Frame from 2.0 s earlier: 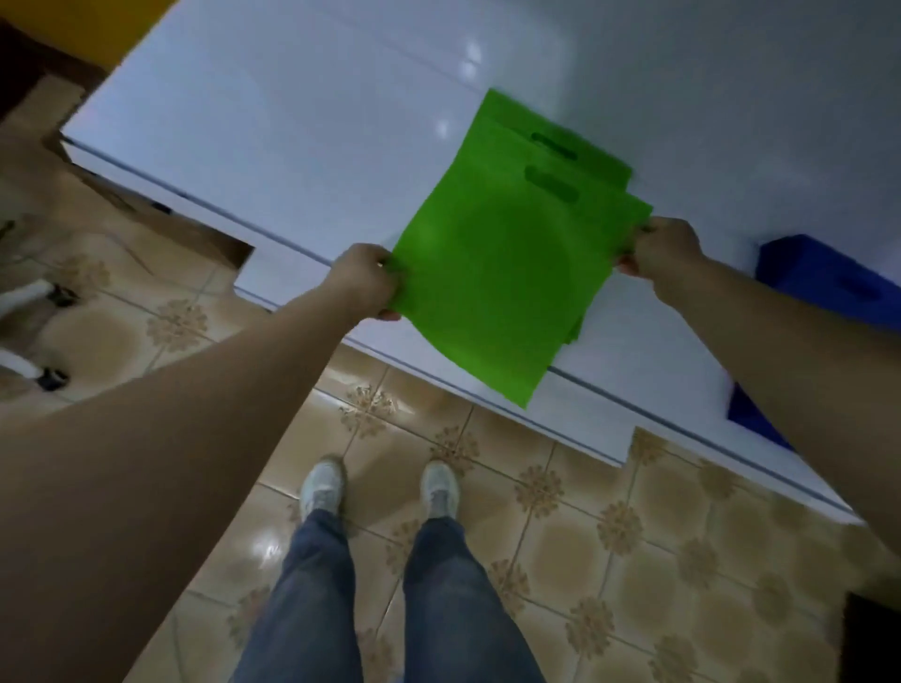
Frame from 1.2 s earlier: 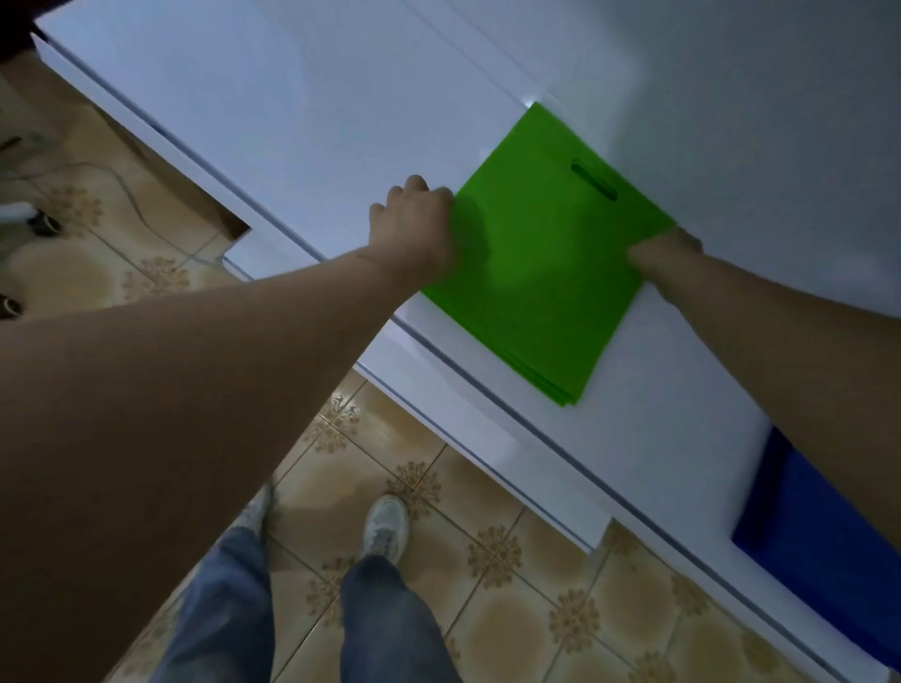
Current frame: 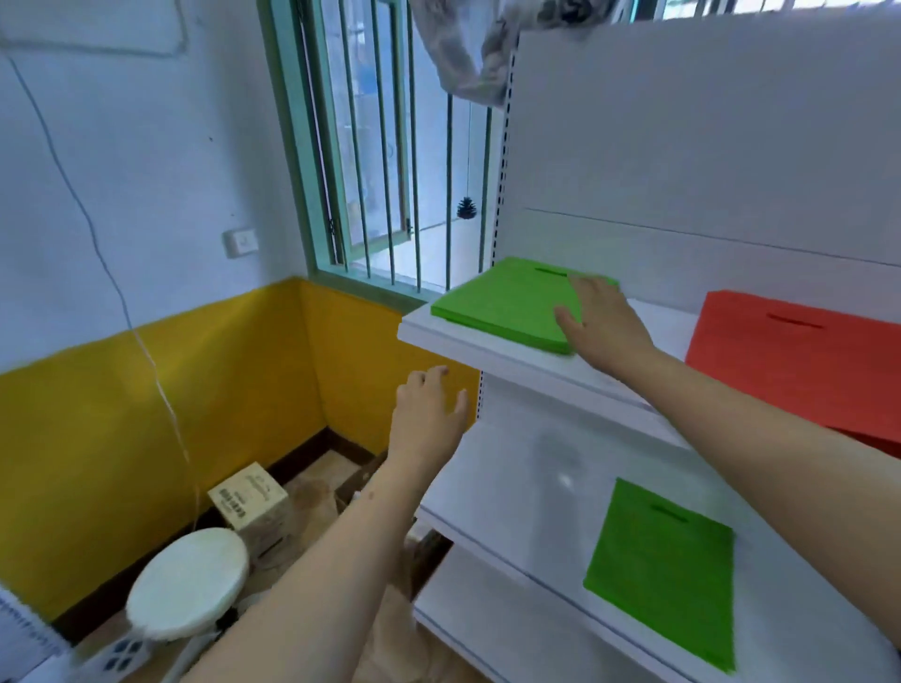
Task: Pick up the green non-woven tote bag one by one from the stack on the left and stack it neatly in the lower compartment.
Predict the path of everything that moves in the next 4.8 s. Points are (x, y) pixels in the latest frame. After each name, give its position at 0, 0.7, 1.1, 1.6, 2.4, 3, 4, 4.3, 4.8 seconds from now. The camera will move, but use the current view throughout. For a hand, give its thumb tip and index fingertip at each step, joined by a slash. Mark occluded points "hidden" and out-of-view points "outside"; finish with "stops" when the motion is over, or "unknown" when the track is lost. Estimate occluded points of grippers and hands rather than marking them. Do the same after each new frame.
green non-woven tote bag: (518, 299) (518, 299) (527, 298) (524, 281) (583, 498) (688, 629) (664, 561) (663, 558) (650, 550)
left hand: (461, 386)/(444, 365) (484, 301)/(460, 290) (480, 298)/(478, 292) (468, 286)/(470, 252) (506, 549)/(494, 533) (588, 642)/(587, 647) (621, 588)/(603, 565) (621, 585)/(607, 554) (617, 578)/(584, 538)
right hand: (558, 307)/(576, 278) (567, 297)/(600, 282) (576, 298)/(578, 294) (618, 278)/(615, 264) (680, 504)/(746, 472) (794, 608)/(788, 611) (703, 611)/(721, 599) (706, 603)/(709, 598) (659, 524)/(674, 502)

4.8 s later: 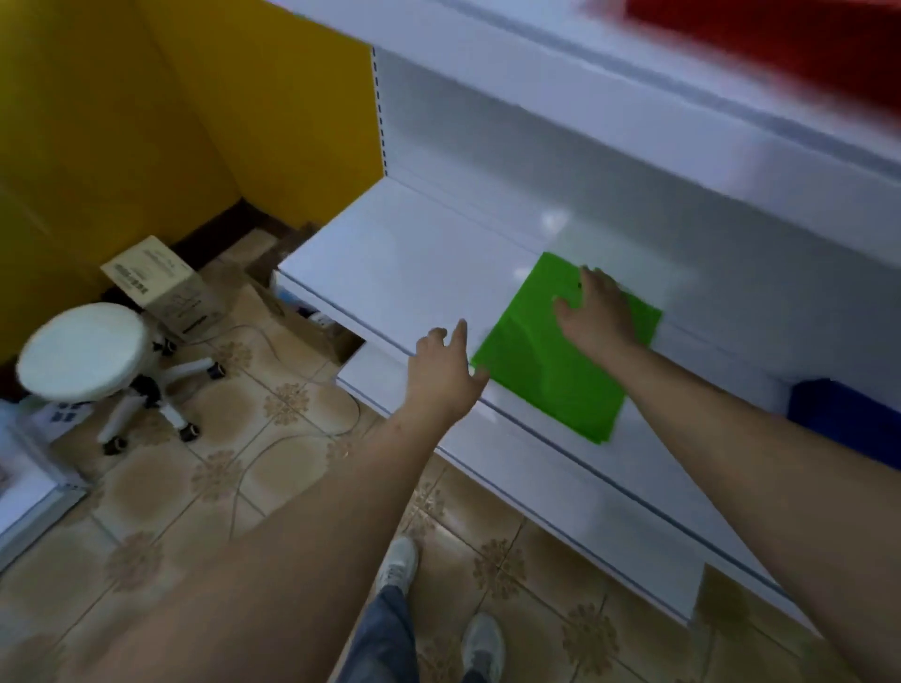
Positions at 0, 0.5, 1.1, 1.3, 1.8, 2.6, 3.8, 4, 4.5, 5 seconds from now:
green non-woven tote bag: outside outside outside outside outside outside (632, 501) (606, 418) (561, 361) (572, 338)
left hand: (484, 361)/(457, 316) (260, 222)/(214, 155) outside outside outside outside (520, 418)/(515, 400) (503, 389)/(498, 373) (477, 349)/(473, 348) (511, 325)/(495, 316)
right hand: (556, 299)/(587, 273) outside outside outside outside unknown

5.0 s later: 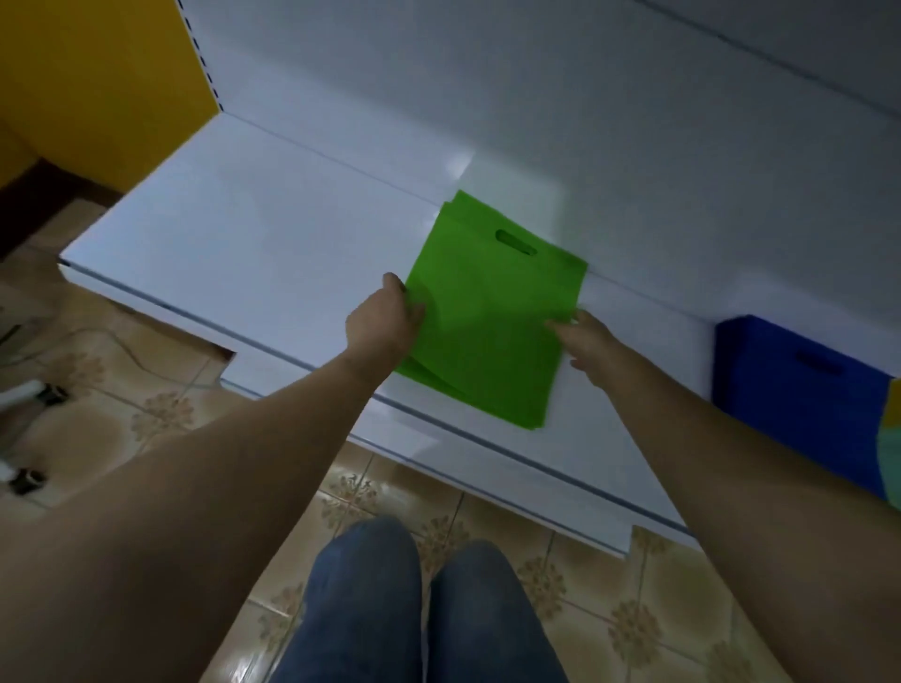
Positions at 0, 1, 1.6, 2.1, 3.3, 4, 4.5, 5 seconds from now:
green non-woven tote bag: outside outside outside outside hidden (406, 329) (441, 418) (486, 351)
left hand: (414, 304)/(393, 294) (74, 437)/(23, 375) unknown
right hand: (542, 321)/(555, 314) outside unknown

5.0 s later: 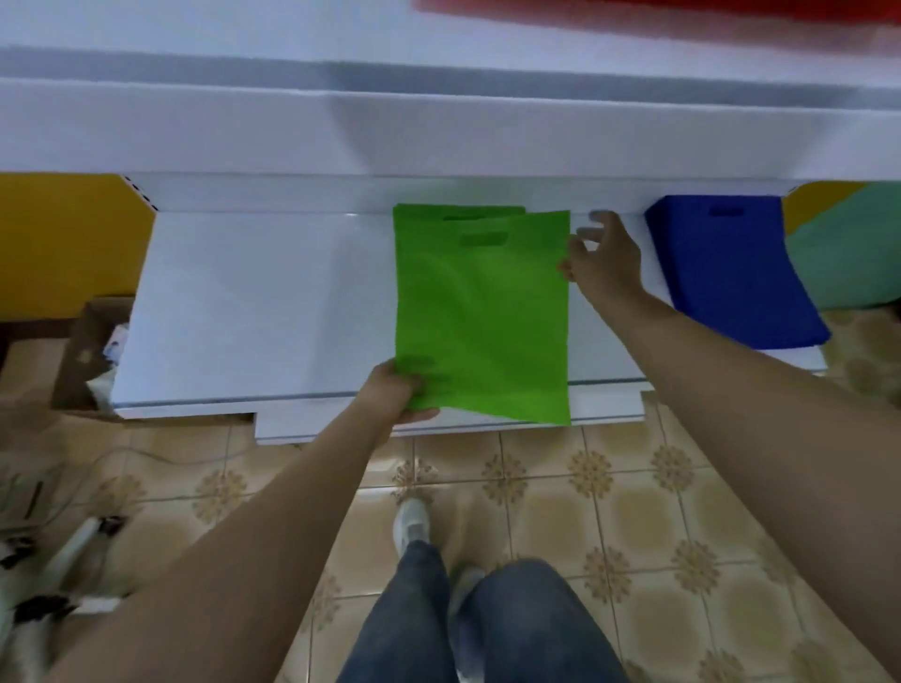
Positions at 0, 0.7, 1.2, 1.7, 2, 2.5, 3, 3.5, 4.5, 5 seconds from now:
green non-woven tote bag: (483, 315) (466, 283) stops
left hand: (420, 383)/(427, 367) (421, 342)/(412, 330) (427, 347)/(400, 317) (343, 479)/(268, 430) (62, 665)/outside unknown
right hand: (576, 238)/(585, 222) (521, 324)/(527, 310) (511, 267)/(531, 243) (272, 278)/(255, 193) unknown

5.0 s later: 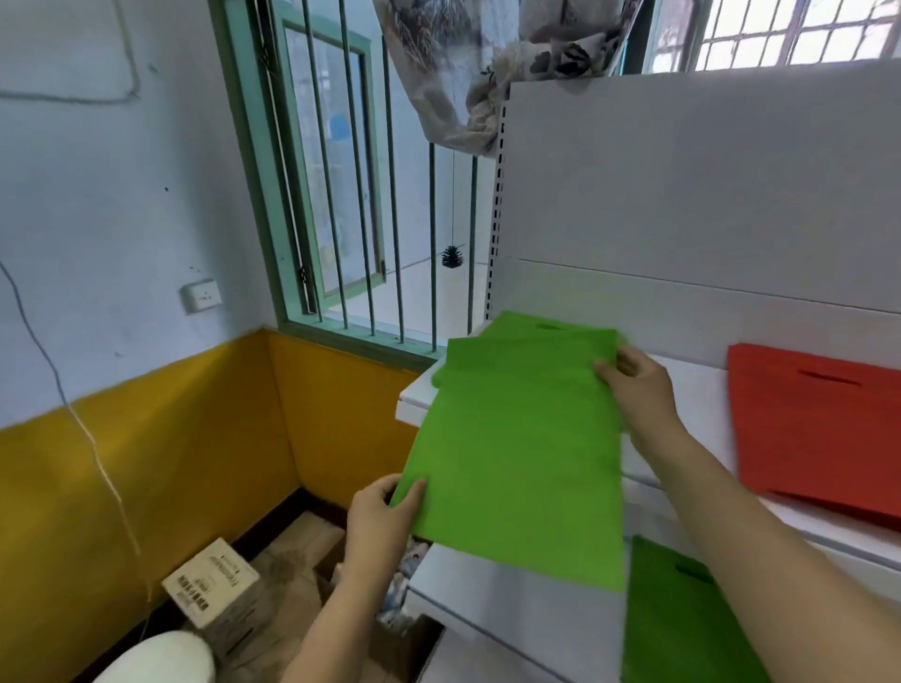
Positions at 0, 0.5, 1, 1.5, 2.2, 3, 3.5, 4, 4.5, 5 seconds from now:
green non-woven tote bag: (521, 453) (558, 632) outside (697, 640) (694, 636) (679, 621) stops
green non-woven tote bag: (528, 327) (528, 327) (528, 327) (528, 327) (528, 327) (528, 327) (528, 327) (528, 327) (539, 369) (524, 341)
left hand: (423, 479)/(430, 486) outside outside (629, 673)/(629, 658) (655, 666)/(622, 645) outside/(509, 677) (470, 548)/(464, 513) (487, 367)/(469, 349) (493, 370)/(473, 358) (471, 365)/(473, 339)
right hand: (595, 365)/(591, 352) (670, 559)/(670, 586) (809, 659)/(796, 653) (799, 625)/(797, 628) (765, 682)/outside (549, 548)/(557, 513) (579, 398)/(594, 367) (584, 343)/(616, 322) (584, 356)/(596, 348) (575, 330)/(574, 310)

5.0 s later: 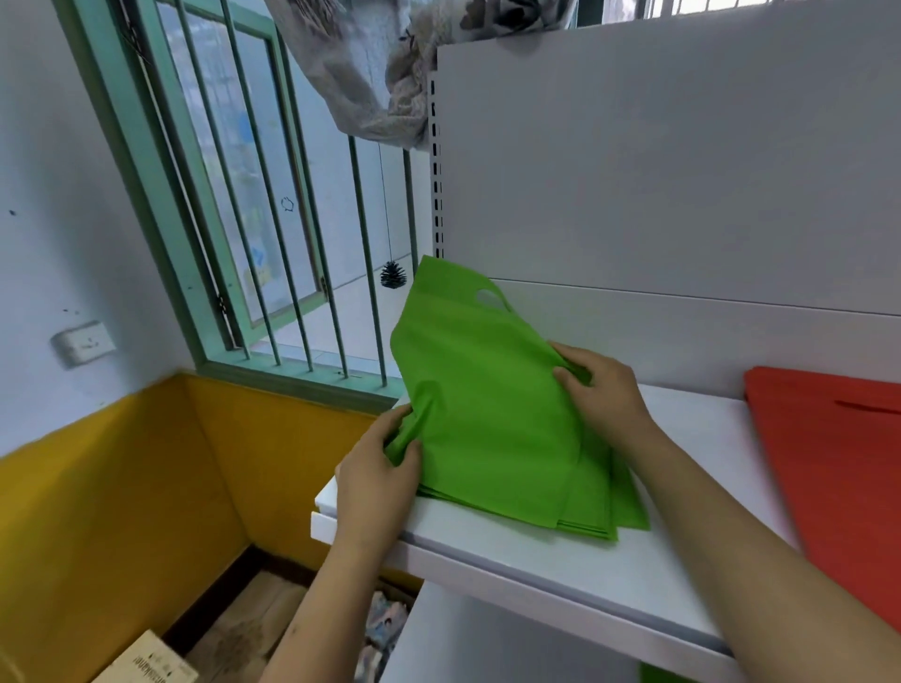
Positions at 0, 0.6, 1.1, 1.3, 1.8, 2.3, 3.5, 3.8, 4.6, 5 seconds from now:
green non-woven tote bag: (487, 394) (497, 409) (459, 471) (442, 583) outside outside outside outside outside outside
left hand: (417, 440)/(416, 402) (419, 437)/(407, 428) (336, 527)/(306, 473) (291, 627)/(296, 613) outside outside outside outside outside outside
right hand: (553, 370)/(549, 343) (575, 351)/(618, 319) (582, 359)/(575, 351) (607, 449)/(593, 436) outside outside outside outside (590, 672)/(583, 595) outside/(427, 654)

